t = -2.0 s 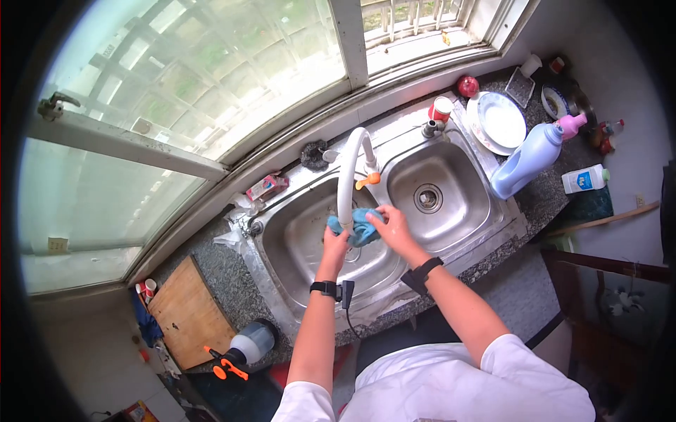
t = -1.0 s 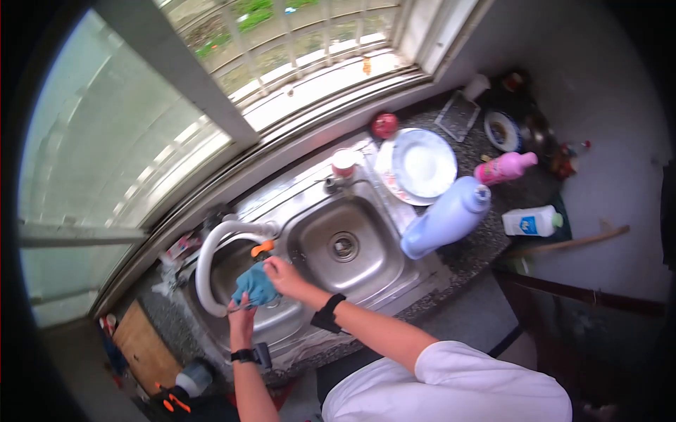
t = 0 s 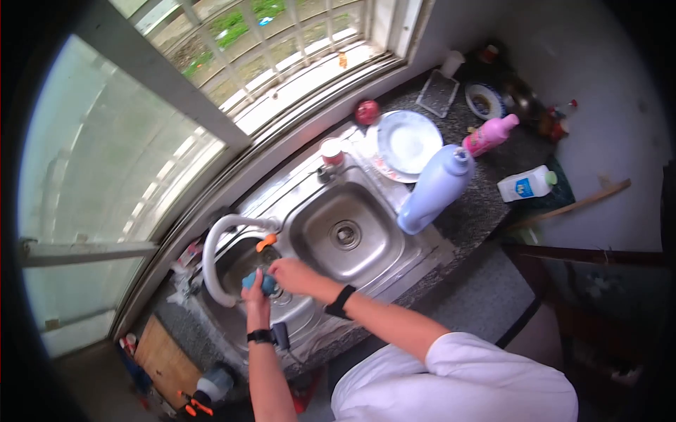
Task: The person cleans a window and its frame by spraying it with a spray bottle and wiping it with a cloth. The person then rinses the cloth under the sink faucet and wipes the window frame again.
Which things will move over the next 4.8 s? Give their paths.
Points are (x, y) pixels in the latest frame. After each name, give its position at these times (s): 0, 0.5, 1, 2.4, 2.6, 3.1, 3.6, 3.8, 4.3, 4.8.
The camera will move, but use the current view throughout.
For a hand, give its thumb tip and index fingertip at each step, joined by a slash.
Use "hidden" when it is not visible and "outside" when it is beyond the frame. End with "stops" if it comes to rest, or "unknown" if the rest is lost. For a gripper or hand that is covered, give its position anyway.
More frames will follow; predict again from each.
blue cloth: (261, 283) (259, 283) (255, 295) (256, 294) (256, 286) (248, 287) (250, 292) (257, 296) (267, 287) (262, 299)
left hand: (258, 267)/(258, 268) (248, 286)/(254, 274) (245, 300)/(247, 292) (240, 280)/(254, 282) (244, 286)/(250, 280) (245, 285)/(252, 277) (252, 283)/(260, 279) (242, 278)/(256, 273) (247, 271)/(258, 273) (252, 285)/(255, 287)
right hand: (275, 269)/(272, 268) (268, 281)/(269, 272) (255, 275)/(262, 275) (253, 291)/(257, 285) (258, 281)/(266, 271) (256, 287)/(256, 277) (255, 288)/(254, 278) (254, 295)/(249, 282) (279, 279)/(280, 278) (255, 289)/(265, 284)

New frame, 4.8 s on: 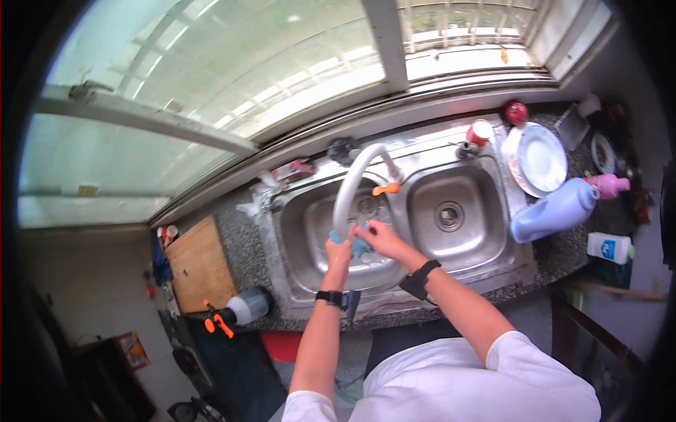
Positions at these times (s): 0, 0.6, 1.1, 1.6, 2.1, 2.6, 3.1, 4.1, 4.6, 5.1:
blue cloth: (355, 244) (354, 232) (359, 233) (346, 244) (341, 234) (334, 231) (352, 242) (351, 239) (351, 251) hidden
left hand: (351, 225)/(352, 228) (349, 211)/(358, 212) (350, 223)/(360, 220) (333, 233)/(343, 226) (317, 230)/(326, 227) (318, 249)/(315, 231) (356, 227)/(363, 225) (355, 223)/(351, 222) (344, 232)/(350, 230) (310, 235)/(330, 242)
right hand: (355, 231)/(364, 230) (371, 230)/(361, 225) (363, 233)/(369, 223) (353, 230)/(355, 227) (365, 216)/(374, 216) (359, 211)/(362, 196) (356, 233)/(348, 223) (368, 205)/(365, 194) (385, 201)/(380, 186) (410, 247)/(399, 246)

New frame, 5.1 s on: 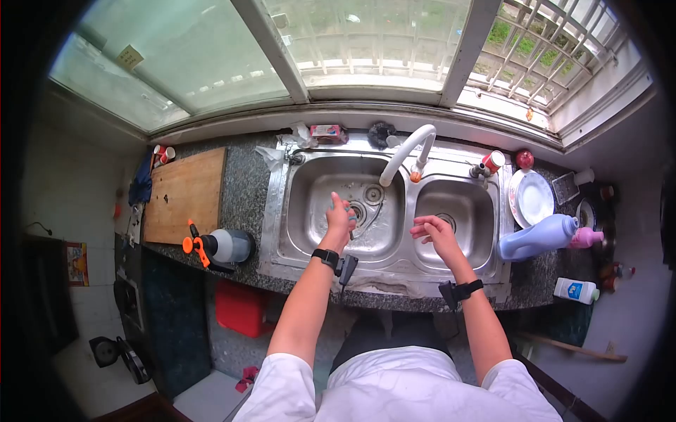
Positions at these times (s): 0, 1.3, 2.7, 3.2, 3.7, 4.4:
blue cloth: hidden (315, 232) (145, 345) (95, 374) (72, 363) (97, 289)
pump spray bottle with orange top: (224, 246) (224, 246) (224, 246) (220, 247) (224, 236) (224, 207)
left hand: (334, 188)/(347, 202) (268, 247)/(272, 242) (143, 349)/(141, 343) (89, 377)/(88, 374) unknown
right hand: (426, 221)/(416, 219) (346, 211)/(345, 210) (209, 269)/(224, 262) (203, 256)/(211, 261) (210, 234)/(215, 246) (207, 203)/(211, 214)

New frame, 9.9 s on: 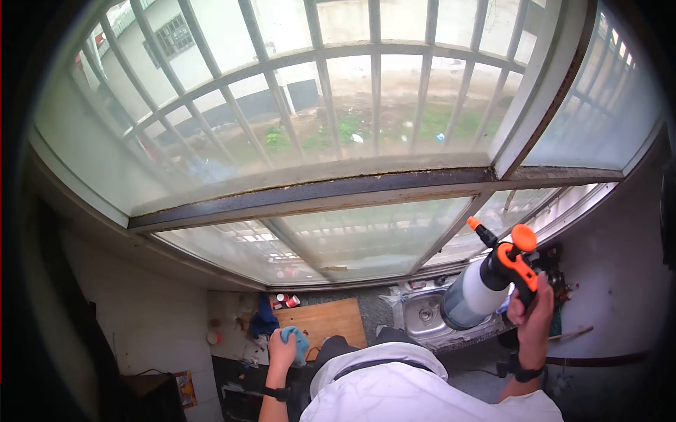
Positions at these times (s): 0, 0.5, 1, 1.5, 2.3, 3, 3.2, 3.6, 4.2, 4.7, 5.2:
blue cloth: (296, 343) (284, 347) (277, 342) (268, 341) (250, 379) (208, 354) (212, 339) (161, 307) (120, 222) (172, 216) (341, 187)
pump spray bottle with orange top: (481, 287) (495, 273) (505, 276) (386, 289) (128, 290) (169, 284) (222, 287) (319, 300) (438, 327) (485, 312) (508, 319)
left hand: (294, 334)/(287, 331) (274, 340)/(274, 338) (269, 334)/(269, 332) (261, 335)/(259, 333) (241, 372)/(247, 376) (195, 350)/(200, 347) (196, 334)/(204, 329) (146, 311)/(156, 298) (132, 219)/(136, 219) (192, 218)/(196, 230) (351, 213)/(355, 192)
right hand: (548, 270)/(519, 290) (575, 219)/(547, 250) (577, 227)/(552, 251) (451, 229)/(440, 271) (117, 251)/(123, 266) (161, 245)/(175, 268) (220, 243)/(232, 267) (372, 260)/(356, 281) (534, 301)/(496, 311) (561, 282)/(532, 291) (575, 287)/(550, 295)

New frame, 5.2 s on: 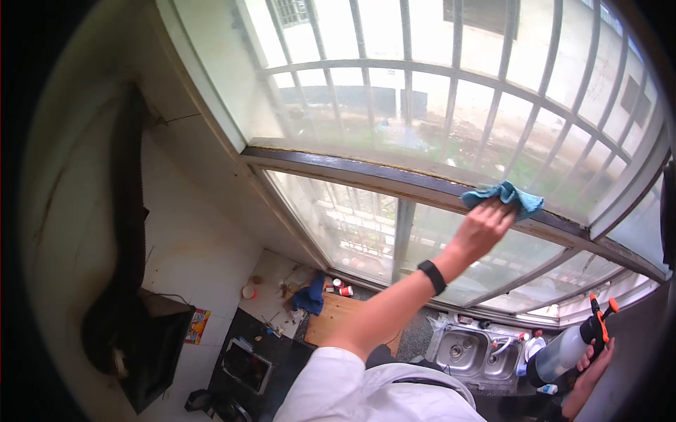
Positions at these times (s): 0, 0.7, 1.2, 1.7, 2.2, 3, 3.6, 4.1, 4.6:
blue cloth: (504, 198) (328, 161) (429, 180) (398, 172) (289, 155) (573, 224) (493, 194) (590, 226) (584, 224)
pump spray bottle with orange top: (563, 351) (539, 343) (544, 352) (549, 359) (530, 358) (541, 403) (547, 387) (543, 397) (542, 393)
left hand: (504, 221)/(513, 206) (323, 168)/(325, 154) (452, 191)/(450, 190) (403, 188)/(409, 178) (291, 155)/(293, 154) (588, 239)/(589, 236) (490, 200)/(501, 193) (592, 232)/(599, 225) (583, 237)/(586, 237)
right hand: (615, 335)/(598, 338) (593, 337)/(573, 339) (592, 351)/(574, 352) (594, 352)/(578, 352) (585, 352)/(566, 354) (573, 410)/(557, 406) (577, 394)/(562, 392) (568, 403)/(555, 401) (567, 401)/(555, 398)

